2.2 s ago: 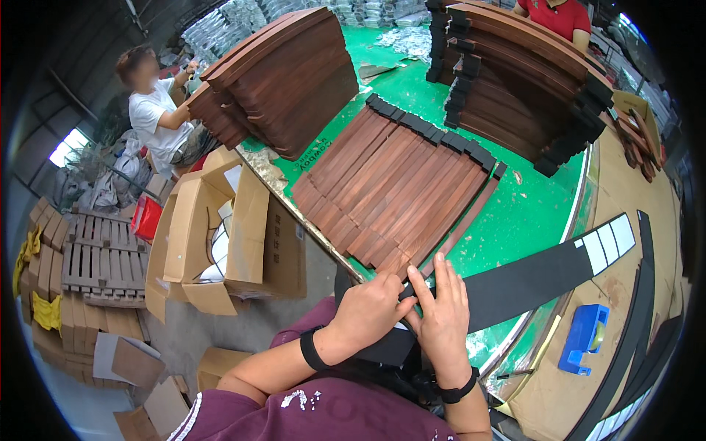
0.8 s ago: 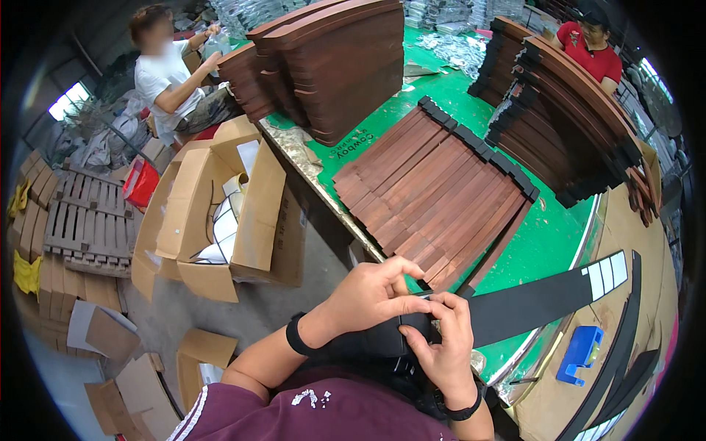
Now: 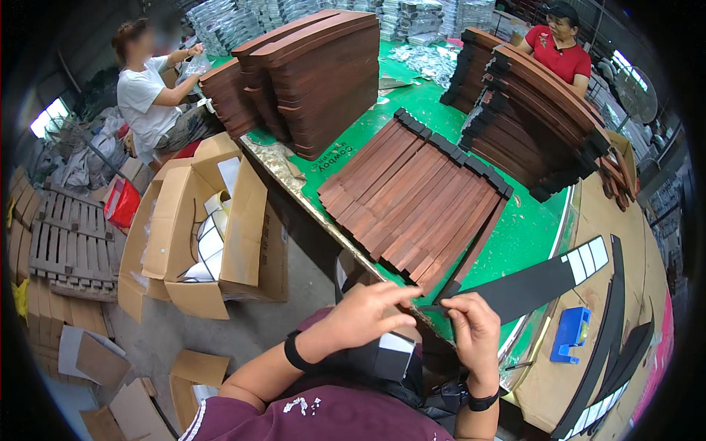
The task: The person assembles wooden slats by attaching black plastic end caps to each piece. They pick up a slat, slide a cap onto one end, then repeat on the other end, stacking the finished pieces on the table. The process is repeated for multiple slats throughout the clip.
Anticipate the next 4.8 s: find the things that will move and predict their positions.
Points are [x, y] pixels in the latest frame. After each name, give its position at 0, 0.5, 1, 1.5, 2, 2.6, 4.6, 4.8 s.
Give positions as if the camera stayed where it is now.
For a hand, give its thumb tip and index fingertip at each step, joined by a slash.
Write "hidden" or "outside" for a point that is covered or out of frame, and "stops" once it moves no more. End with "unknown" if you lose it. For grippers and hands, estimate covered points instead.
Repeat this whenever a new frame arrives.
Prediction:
small black end cap: [430, 308] [415, 301] [429, 293] stops
left hand: [414, 318]/[417, 292] [415, 320]/[403, 304] [432, 312]/[416, 296] [425, 312]/[411, 298] [422, 312]/[411, 298] stops
right hand: [449, 312]/[445, 303] [426, 310]/[451, 264] [428, 316]/[447, 267] [427, 315]/[446, 267] [427, 315]/[430, 275] [426, 306]/[446, 260] [426, 305]/[428, 270] [427, 305]/[430, 268]

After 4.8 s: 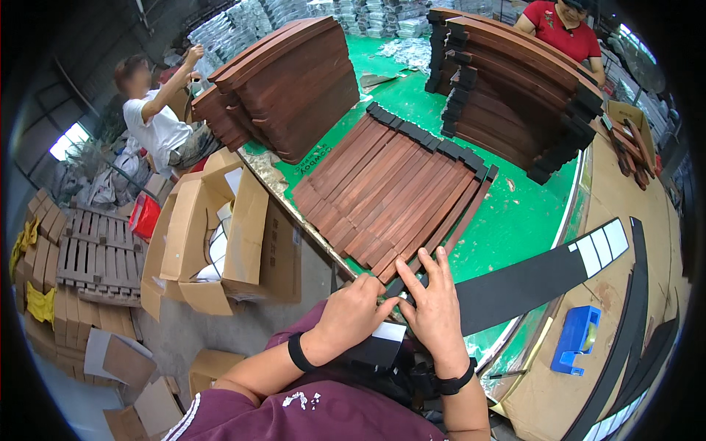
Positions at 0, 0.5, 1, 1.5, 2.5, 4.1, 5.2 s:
black pad sheet with white backing: [372, 349] [372, 349] [346, 322] [344, 333] [363, 363] stops
small black end cap: [395, 288] [396, 288] [409, 281] stops
small black end cap: hidden hidden hidden [350, 324] [373, 306] [393, 280] [394, 281]
left hand: [394, 305]/[380, 291] [397, 302]/[382, 291] [354, 256]/[346, 245] [350, 260]/[343, 249] [360, 309]/[370, 290] [392, 292]/[381, 283] [392, 297]/[383, 287]
right hand: [404, 302]/[399, 262] [400, 305]/[404, 260] [359, 335]/[367, 309] [352, 319]/[357, 300] [391, 316]/[381, 304] [401, 297]/[410, 259] [401, 299]/[400, 254]

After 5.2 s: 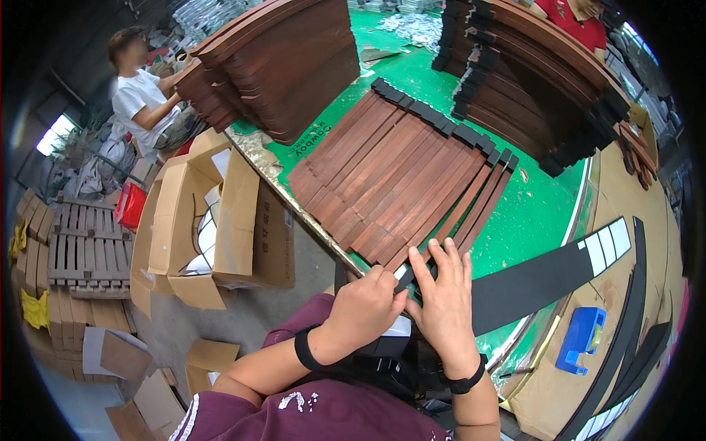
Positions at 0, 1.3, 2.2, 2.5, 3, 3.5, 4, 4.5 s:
curved brown wooden slat: [439, 205] [439, 205] [450, 211] [456, 215] [451, 213] [449, 211] stops
black pad sheet with white backing: [384, 343] [337, 316] [363, 344] stops
small black end cap: hidden [357, 301] [384, 276] [404, 274] [400, 274] stops
left hand: [401, 294]/[392, 284] [355, 247]/[348, 237] [376, 294]/[367, 282] [398, 293]/[381, 282] [394, 292]/[379, 282] [394, 292]/[379, 281] [396, 289]/[382, 279] [393, 287]/[378, 277]
right hand: [410, 296]/[412, 249] [355, 311]/[357, 298] [401, 291]/[426, 246] [403, 298]/[422, 262] [396, 300]/[429, 242] [396, 299]/[432, 242] [395, 295]/[430, 243] [395, 292]/[426, 242]

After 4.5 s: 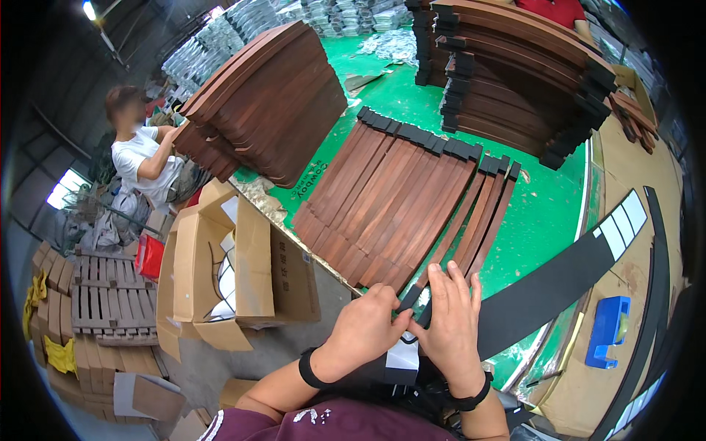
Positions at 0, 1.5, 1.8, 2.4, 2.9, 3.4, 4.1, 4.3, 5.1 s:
curved brown wooden slat: [455, 225] [455, 225] [452, 228] [454, 223] [458, 217] [471, 222] stops
black pad sheet with white backing: [388, 369] [388, 369] [388, 369] [388, 369] [388, 369] [381, 372] [373, 326] [377, 325] [395, 345]
small black end cap: [410, 298] [410, 298] [404, 304] [403, 304] [410, 302] [433, 308] [427, 305] stops
small black end cap: hidden hidden hidden hidden hidden hidden [340, 347] [333, 347] [366, 326]
left hand: [408, 314]/[391, 307] [404, 315]/[392, 308] [405, 315]/[390, 306] [403, 316]/[391, 311] [411, 316]/[396, 306] [401, 353]/[396, 336] [330, 309]/[329, 298] [329, 312]/[328, 303] [344, 333]/[358, 322]

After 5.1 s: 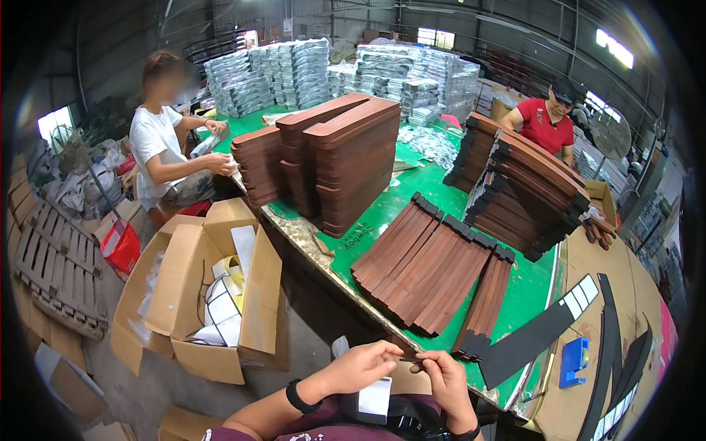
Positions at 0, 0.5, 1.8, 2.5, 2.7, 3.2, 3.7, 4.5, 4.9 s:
small black end cap: [409, 359] [411, 369] [432, 354] [436, 337] stops
left hand: [396, 363]/[400, 357] [408, 375]/[409, 364] [434, 365]/[420, 359] [439, 350]/[424, 340] [438, 346]/[424, 338] stops
right hand: [423, 361]/[418, 356] [424, 375]/[418, 367] [439, 352]/[456, 323] [435, 349]/[461, 310] [436, 347]/[464, 309] [436, 349]/[464, 310] [438, 348]/[462, 309] [438, 348]/[456, 309] [437, 347]/[440, 320]

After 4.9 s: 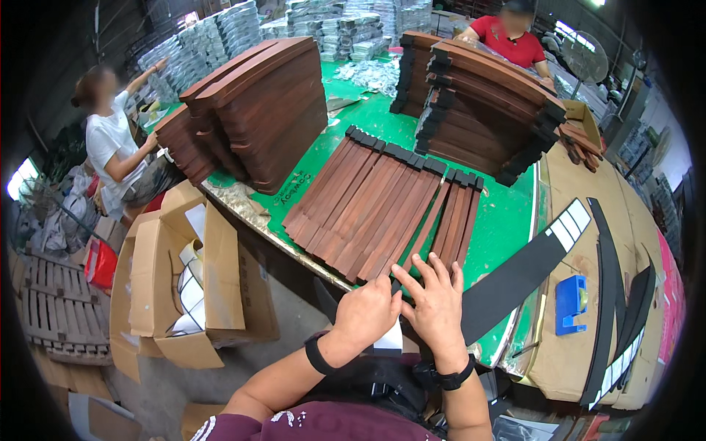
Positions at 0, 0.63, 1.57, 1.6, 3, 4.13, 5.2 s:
black pad sheet with white backing: [375, 351] [375, 351] [337, 300] [334, 299] [370, 357] stops
small black end cap: hidden hidden hidden hidden [387, 300] [388, 284] [390, 282]
left hand: [400, 294]/[383, 290] [376, 283]/[364, 279] [313, 273]/[314, 271] [307, 271]/[308, 268] [375, 315]/[372, 292] [390, 300]/[376, 290] [388, 295]/[378, 286]
right hand: [399, 299]/[395, 269] [399, 309]/[408, 273] [351, 307]/[358, 266] [350, 307]/[358, 264] [381, 307]/[392, 291] [393, 301]/[412, 243] [394, 299]/[409, 244]

